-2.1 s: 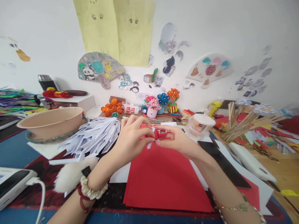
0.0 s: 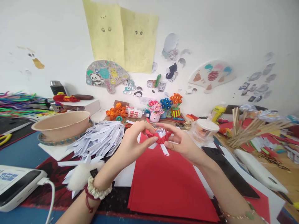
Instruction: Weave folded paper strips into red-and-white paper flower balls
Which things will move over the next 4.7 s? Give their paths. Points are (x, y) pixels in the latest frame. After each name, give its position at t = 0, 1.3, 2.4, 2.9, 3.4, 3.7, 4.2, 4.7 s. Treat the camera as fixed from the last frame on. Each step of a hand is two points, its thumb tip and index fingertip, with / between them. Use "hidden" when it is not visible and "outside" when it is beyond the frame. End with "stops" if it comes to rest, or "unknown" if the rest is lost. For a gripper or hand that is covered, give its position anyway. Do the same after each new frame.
red-and-white woven paper flower ball with loose strip ends: (160, 137) (159, 135) (154, 141) (157, 136) (155, 136) (155, 135) (153, 139) (153, 138)
left hand: (157, 138)/(156, 135) (157, 138)/(155, 141) (153, 137)/(152, 140) (153, 133)/(153, 136) (154, 136)/(151, 138) (154, 135)/(152, 138) (152, 135)/(151, 140) (152, 134)/(152, 137)
right hand: (163, 143)/(158, 125) (161, 141)/(165, 144) (163, 149)/(164, 157) (164, 142)/(163, 151) (162, 143)/(163, 151) (163, 141)/(160, 144) (158, 145)/(159, 153) (160, 144)/(160, 153)

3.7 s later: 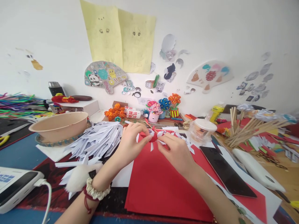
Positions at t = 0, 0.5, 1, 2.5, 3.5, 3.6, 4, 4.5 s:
red-and-white woven paper flower ball with loose strip ends: (153, 136) (151, 140) (151, 139) (155, 147) (156, 143) (156, 144) (157, 146) (157, 147)
left hand: (151, 135)/(149, 139) (150, 136)/(149, 140) (150, 135)/(149, 137) (153, 145)/(156, 146) (152, 141)/(153, 143) (151, 140)/(154, 143) (152, 139)/(153, 144) (151, 141)/(153, 146)
right hand: (160, 141)/(158, 144) (156, 145)/(156, 153) (158, 145)/(158, 153) (160, 145)/(156, 143) (160, 140)/(158, 142) stops

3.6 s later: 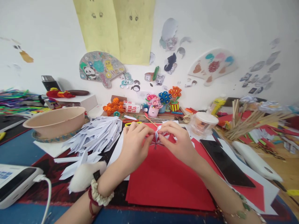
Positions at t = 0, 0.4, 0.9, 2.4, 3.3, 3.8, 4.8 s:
left hand: (151, 135)/(153, 138) (152, 134)/(153, 139) (151, 135)/(152, 140) (155, 141)/(156, 143) (150, 135)/(152, 136) (154, 134)/(153, 138) (148, 132)/(148, 137)
right hand: (159, 134)/(158, 136) (159, 133)/(157, 135) (158, 134)/(157, 138) (160, 137)/(161, 142) (155, 137)/(160, 138) (160, 140)/(157, 145) (161, 143)/(160, 153)

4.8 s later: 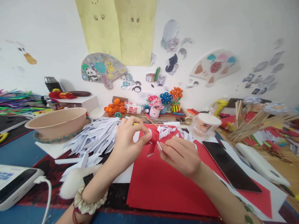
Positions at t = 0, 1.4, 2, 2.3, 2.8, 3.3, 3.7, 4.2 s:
red-and-white woven paper flower ball with loose strip ends: (153, 137) (159, 146) (158, 150) (158, 152) (155, 150) (151, 145) (152, 146) (155, 147)
left hand: (150, 134)/(149, 138) (159, 141)/(158, 143) (157, 141)/(157, 146) (158, 142)/(158, 147) (155, 140)/(154, 146) (146, 137)/(148, 141) (145, 138)/(147, 142) (151, 140)/(152, 144)
right hand: (162, 145)/(162, 155) (162, 138)/(162, 140) (158, 141)/(162, 147) (158, 142)/(162, 151) (160, 143)/(161, 146) (156, 156)/(154, 140) (160, 147)/(157, 142) (158, 139)/(157, 141)

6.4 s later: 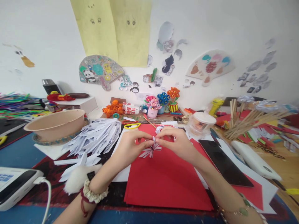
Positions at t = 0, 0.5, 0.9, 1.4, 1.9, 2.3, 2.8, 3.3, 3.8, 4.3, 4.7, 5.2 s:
red-and-white woven paper flower ball with loose strip ends: (153, 147) (153, 147) (154, 144) (155, 143) (157, 146) (154, 140) (152, 146) (151, 146) (152, 146) (154, 145) stops
left hand: (154, 142)/(154, 142) (153, 140)/(156, 142) (151, 140)/(154, 141) (151, 138)/(154, 142) (152, 137)/(153, 142) (151, 144)/(152, 146) (149, 156)/(151, 160) (150, 155)/(149, 159) (150, 155)/(149, 159) (151, 154)/(152, 156) (153, 153)/(153, 156) (154, 152)/(156, 154)
right hand: (155, 139)/(154, 142) (155, 140)/(155, 141) (157, 139)/(155, 141) (157, 136)/(156, 138) (157, 135)/(157, 139) (158, 141)/(156, 146) (160, 151)/(157, 159) (155, 154)/(155, 154) (159, 154)/(156, 158) (158, 152)/(157, 156) (164, 146)/(156, 153) (164, 148)/(156, 154)

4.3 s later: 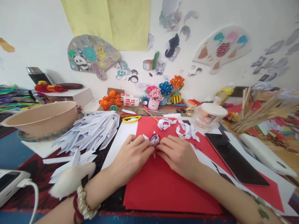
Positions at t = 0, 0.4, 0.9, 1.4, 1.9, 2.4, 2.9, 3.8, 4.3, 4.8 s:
red-and-white woven paper flower ball with loose strip ends: (155, 141) (156, 141) (157, 142) (156, 142) (152, 147) (152, 146) (152, 148) stops
left hand: (153, 151)/(153, 153) (155, 149)/(155, 152) (156, 150)/(158, 151) (152, 143)/(155, 145) (156, 149)/(154, 154) (148, 143)/(147, 149) (150, 141)/(147, 148) (150, 141)/(149, 148) (151, 142)/(149, 148) (155, 152)/(151, 150)
right hand: (160, 148)/(159, 152) (168, 142)/(158, 149) (168, 143)/(158, 151) (160, 148)/(168, 147) (161, 153)/(162, 159) (161, 157)/(163, 164) (161, 156)/(165, 166) (163, 158)/(164, 168) (162, 158)/(165, 170) (160, 163)/(164, 171)

